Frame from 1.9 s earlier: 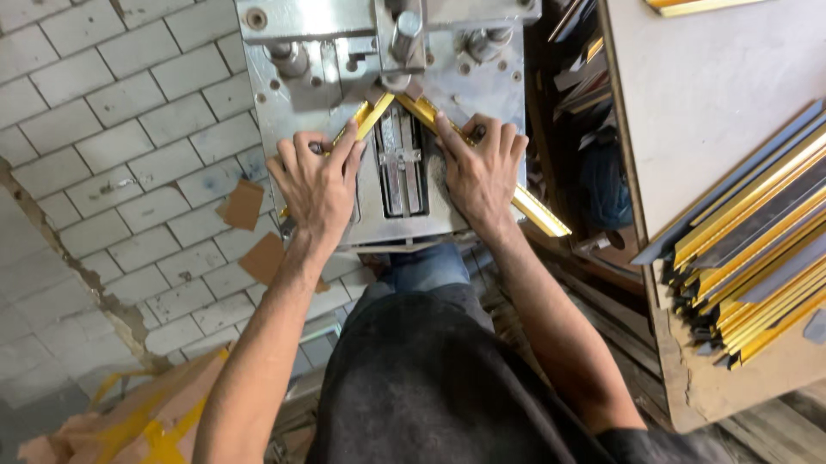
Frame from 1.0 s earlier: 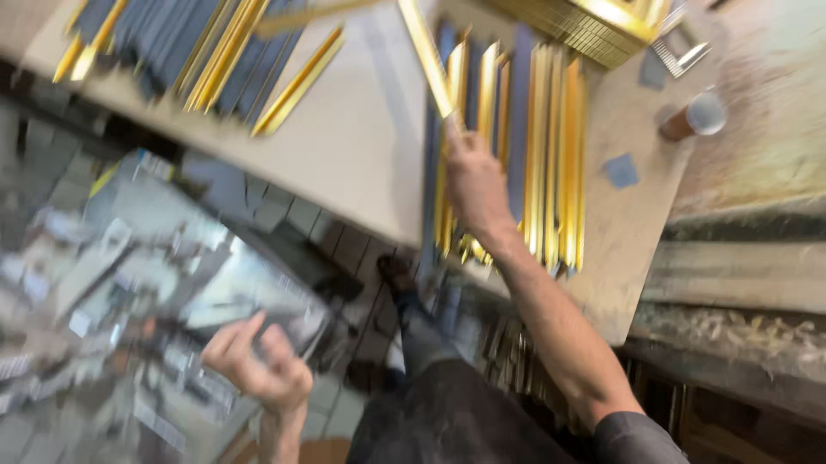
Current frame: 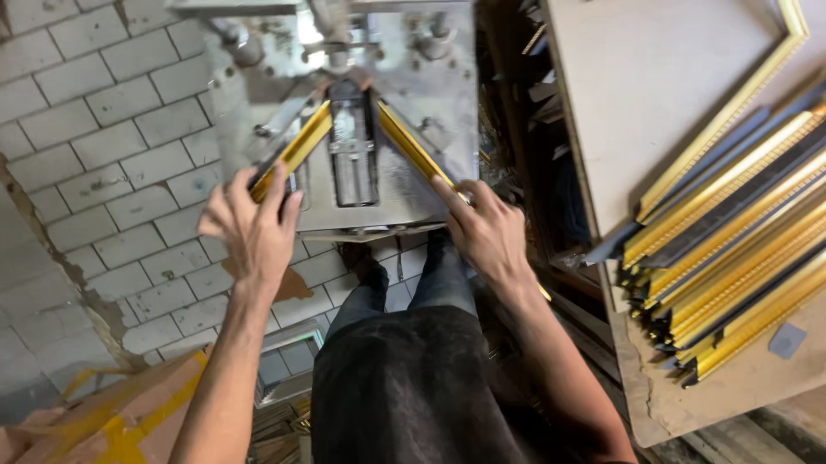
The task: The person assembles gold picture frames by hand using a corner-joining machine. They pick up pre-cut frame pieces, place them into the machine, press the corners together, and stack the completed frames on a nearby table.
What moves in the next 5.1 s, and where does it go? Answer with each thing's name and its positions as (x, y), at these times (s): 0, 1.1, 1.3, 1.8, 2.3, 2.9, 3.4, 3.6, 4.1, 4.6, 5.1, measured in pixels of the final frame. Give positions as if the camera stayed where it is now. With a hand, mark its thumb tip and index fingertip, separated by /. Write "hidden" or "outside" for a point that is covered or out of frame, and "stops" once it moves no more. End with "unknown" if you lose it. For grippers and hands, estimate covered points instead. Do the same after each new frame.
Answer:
short gold frame strip: outside outside outside outside outside (574, 74) (414, 136) (410, 123) (412, 128) (407, 124) (422, 155)
long gold frame strip: (723, 126) (723, 126) (723, 126) (723, 126) (723, 126) (684, 169) (416, 291) (407, 272) (401, 273) (401, 277) (368, 294)
short gold frame strip: (290, 155) (298, 142) (299, 137) (312, 162) (259, 272) (248, 379) (260, 299) (259, 296) (262, 300) (258, 300) (227, 293)
long gold frame strip: (452, 191) (448, 168) (449, 165) (430, 168) (347, 247) (232, 221) (285, 159) (287, 167) (286, 164) (288, 173) (285, 163)
left hand: (296, 188)/(283, 161) (329, 145)/(321, 124) (328, 143)/(322, 120) (318, 178)/(307, 162) (336, 243)/(335, 219) (258, 238)/(240, 210) (309, 164)/(303, 139) (328, 147)/(320, 118) (335, 130)/(323, 107) (339, 142)/(329, 122) (287, 299)/(261, 288)
right hand: (455, 209)/(444, 176) (403, 144)/(406, 124) (407, 140)/(406, 120) (443, 192)/(456, 150) (636, 115)/(679, 87) (800, 86)/(805, 74) (427, 158)/(429, 135) (415, 142)/(418, 116) (411, 134)/(413, 111) (412, 139)/(413, 114) (426, 176)/(424, 142)

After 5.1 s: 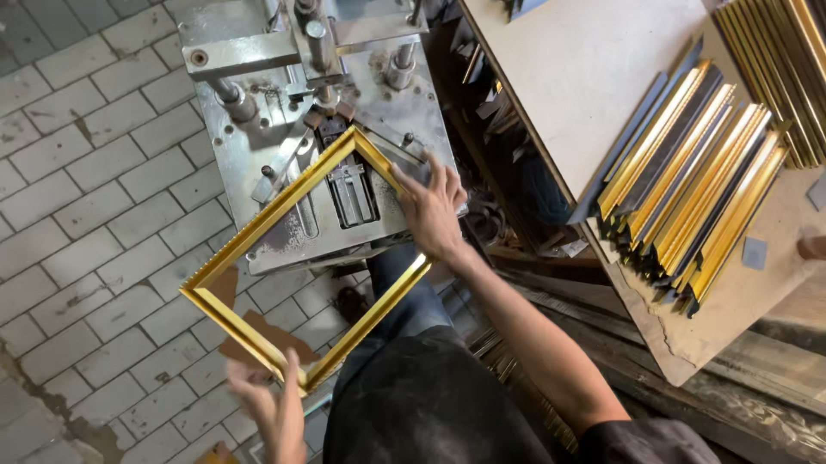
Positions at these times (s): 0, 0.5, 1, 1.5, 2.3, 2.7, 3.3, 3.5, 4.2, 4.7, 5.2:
short gold frame strip: (394, 174) (376, 317) (393, 180) (382, 148) (385, 146) (392, 145) (445, 228) hidden hidden hidden hidden
long gold frame strip: (374, 316) (248, 341) (274, 246) (275, 222) (276, 222) (269, 229) (327, 232) (489, 94) hidden hidden hidden
short gold frame strip: (243, 338) (217, 259) (277, 366) (283, 344) (287, 341) (287, 336) (352, 190) (372, 144) hidden hidden hidden
long gold frame strip: (271, 213) (345, 226) (404, 314) (403, 291) (401, 287) (398, 284) (418, 329) (465, 242) hidden hidden hidden
short gold frame strip: hidden hidden hidden hidden hidden hidden hidden hidden hidden (613, 17) (293, 190)
left hand: (296, 344)/(268, 343) (170, 316)/(175, 309) (352, 149)/(337, 154) (316, 188)/(306, 167) (318, 184)/(307, 165) (313, 185)/(305, 167) (301, 205)/(268, 194) (353, 153)/(322, 130) (525, 63)/(528, 26) (565, 47)/(551, 42) (299, 219)/(291, 192)
right hand: (401, 194)/(392, 164) (384, 265)/(394, 258) (417, 229)/(421, 216) (391, 167)/(388, 146) (385, 165)/(392, 153) (381, 164)/(387, 148) (429, 324)/(414, 302) (524, 243)/(520, 230) (754, 162)/(771, 161) (702, 198)/(699, 209) (685, 202)/(686, 186)

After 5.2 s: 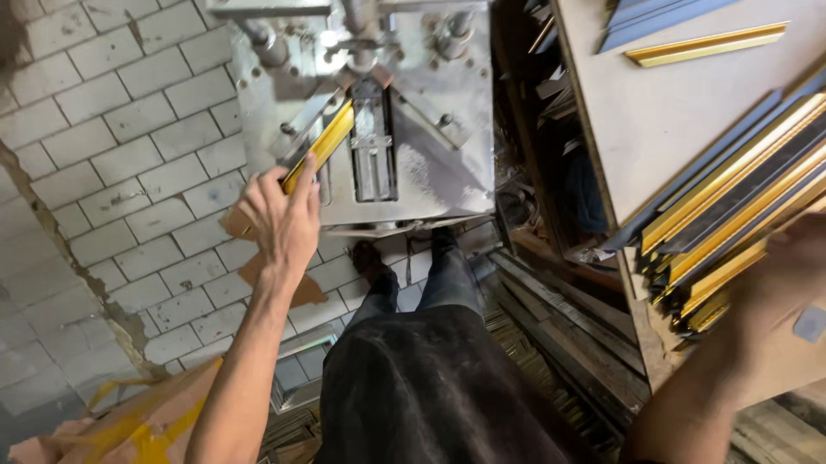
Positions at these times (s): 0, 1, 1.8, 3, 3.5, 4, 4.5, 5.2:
short gold frame strip: (314, 155) (324, 135) (321, 139) (315, 146) stops
long gold frame strip: hidden (459, 156) (452, 163) (453, 155) (453, 155) (451, 217) (442, 203) (442, 203)
short gold frame strip: (707, 46) (707, 46) (707, 46) (543, 123) (279, 204) (313, 156) (322, 129) (321, 129)
long gold frame strip: hidden hidden hidden (802, 276) (601, 222) (462, 205) (478, 180) (460, 159)
left hand: (317, 183)/(312, 154) (345, 140)/(336, 119) (332, 145)/(324, 132) (486, 167)/(481, 159) (266, 249)/(257, 224) (308, 186)/(302, 162) (340, 146)/(332, 123) (345, 137)/(336, 117)
right hand: (756, 252)/(763, 234) (420, 135)/(424, 114) (410, 141)/(410, 121) (795, 258)/(793, 258) (601, 184)/(596, 164) (434, 198)/(422, 170) (445, 168)/(447, 149) (411, 132)/(424, 120)

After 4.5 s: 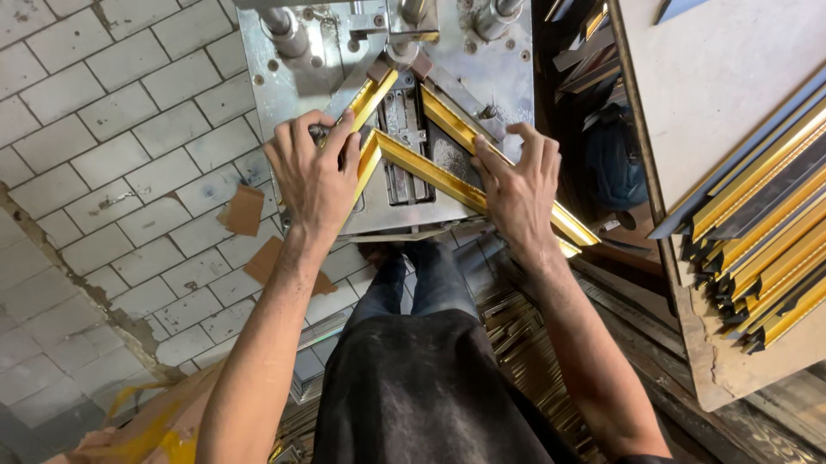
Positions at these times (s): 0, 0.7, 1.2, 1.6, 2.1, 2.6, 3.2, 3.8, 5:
short gold frame strip: (355, 183) (355, 183) (355, 183) (305, 260) (279, 360) (312, 305) (308, 309) (309, 305) (469, 170)
long gold frame strip: (475, 196) (475, 196) (475, 196) (443, 276) (297, 219) (322, 167) (316, 165) (316, 169) (442, 301)
short gold frame strip: (342, 126) (343, 126) (340, 129) (365, 142) (464, 132) (457, 118) (462, 118) (460, 121) (294, 331)
long gold frame strip: (510, 168) (490, 146) (494, 152) (496, 210) (466, 281) (440, 275) (445, 267) (445, 265) (307, 203)
left hand: (358, 140)/(349, 116) (364, 131)/(353, 110) (364, 129)/(354, 106) (429, 239)/(431, 231) (288, 248)/(287, 218) (350, 163)/(340, 129) (365, 129)/(355, 104) (365, 131)/(355, 104) (412, 111)/(394, 100)
right hand: (473, 157)/(475, 136) (435, 121)/(450, 106) (436, 115)/(456, 100) (464, 166)/(469, 119) (469, 168)/(468, 144) (451, 128)/(452, 103) (446, 125)/(450, 102) (450, 126)/(449, 101) (448, 293)/(458, 301)

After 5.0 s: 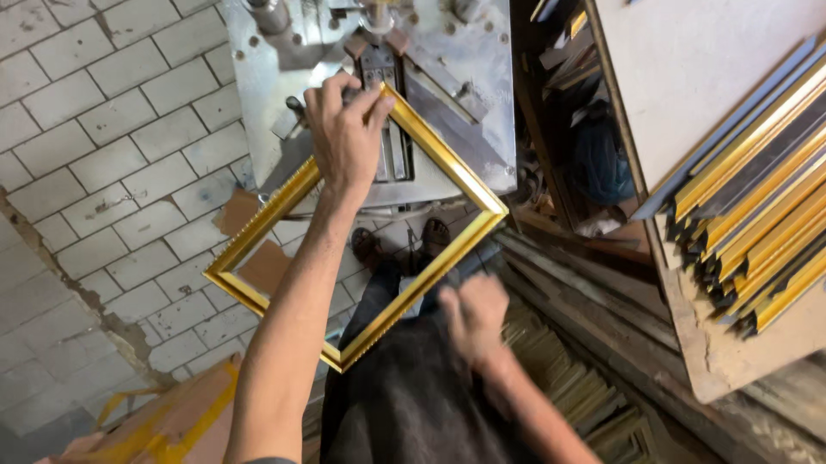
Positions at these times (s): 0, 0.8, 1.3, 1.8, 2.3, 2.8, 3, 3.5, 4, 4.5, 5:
short gold frame strip: (445, 152) (440, 105) (436, 101) hidden hidden hidden hidden hidden hidden hidden hidden
long gold frame strip: (423, 286) (426, 261) (422, 261) hidden hidden hidden hidden hidden hidden hidden hidden
short gold frame strip: (274, 316) (286, 294) (292, 296) hidden hidden hidden hidden hidden hidden hidden hidden
long gold frame strip: (290, 191) (301, 153) (300, 165) (344, 130) (393, 92) hidden hidden hidden hidden hidden hidden
short gold frame strip: hidden hidden hidden hidden hidden hidden hidden (670, 1) (438, 82) (324, 100) (329, 102)
long gold frame strip: hidden hidden hidden hidden hidden hidden hidden hidden outside (466, 146) (469, 123)
left hand: (393, 100)/(375, 90) (351, 126)/(336, 102) (356, 128)/(345, 105) (338, 120)/(313, 69) (312, 279)/(305, 264) (477, 105)/(464, 88) (625, 37)/outside (616, 52)/(623, 31) (439, 134)/(431, 107) (333, 123)/(322, 104) (349, 111)/(338, 87)
right hand: (430, 279)/(440, 287) (438, 129)/(439, 101) (448, 135)/(443, 113) unknown

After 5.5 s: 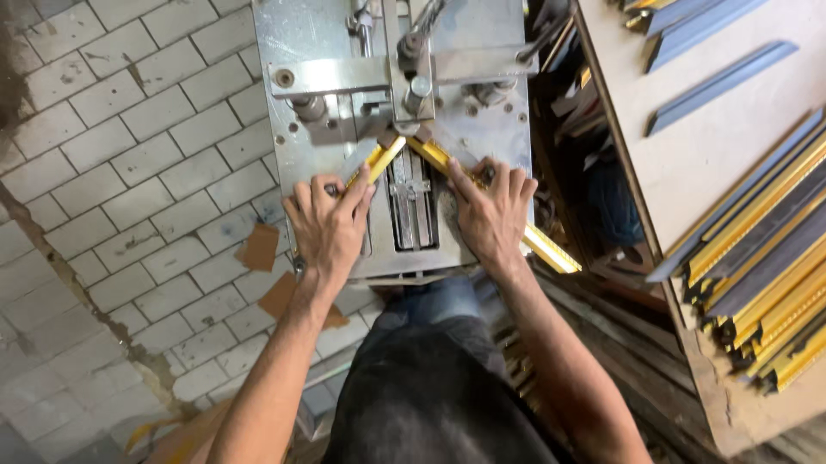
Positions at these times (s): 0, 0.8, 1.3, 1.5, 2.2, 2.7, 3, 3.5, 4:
short gold frame strip: (355, 187) (373, 206) (367, 220) stops
long gold frame strip: (494, 206) (485, 211) (460, 224) (460, 224) (511, 213) (481, 247) stops
short gold frame strip: (723, 86) (723, 86) (709, 86) (686, 59) (336, 241) (355, 174) (355, 179) (354, 176) (355, 183)
long gold frame strip: hidden hidden (806, 243) outside (495, 205) (499, 238) (501, 200) (491, 192) (496, 206)
left hand: (372, 193)/(367, 170) (380, 223)/(367, 198) (643, 126)/(646, 92) (627, 108)/(624, 87) (324, 273)/(315, 245) (367, 184)/(359, 165) (371, 184)/(364, 165) (375, 177)/(363, 158) (376, 185)/(366, 168)
right hand: (456, 188)/(450, 164) (488, 205)/(500, 177) (778, 257)/(787, 269) (821, 279)/(806, 284) (484, 212)/(472, 180) (475, 243)/(463, 218) (467, 195)/(468, 174) (447, 172)/(454, 153) (448, 181)/(456, 174)

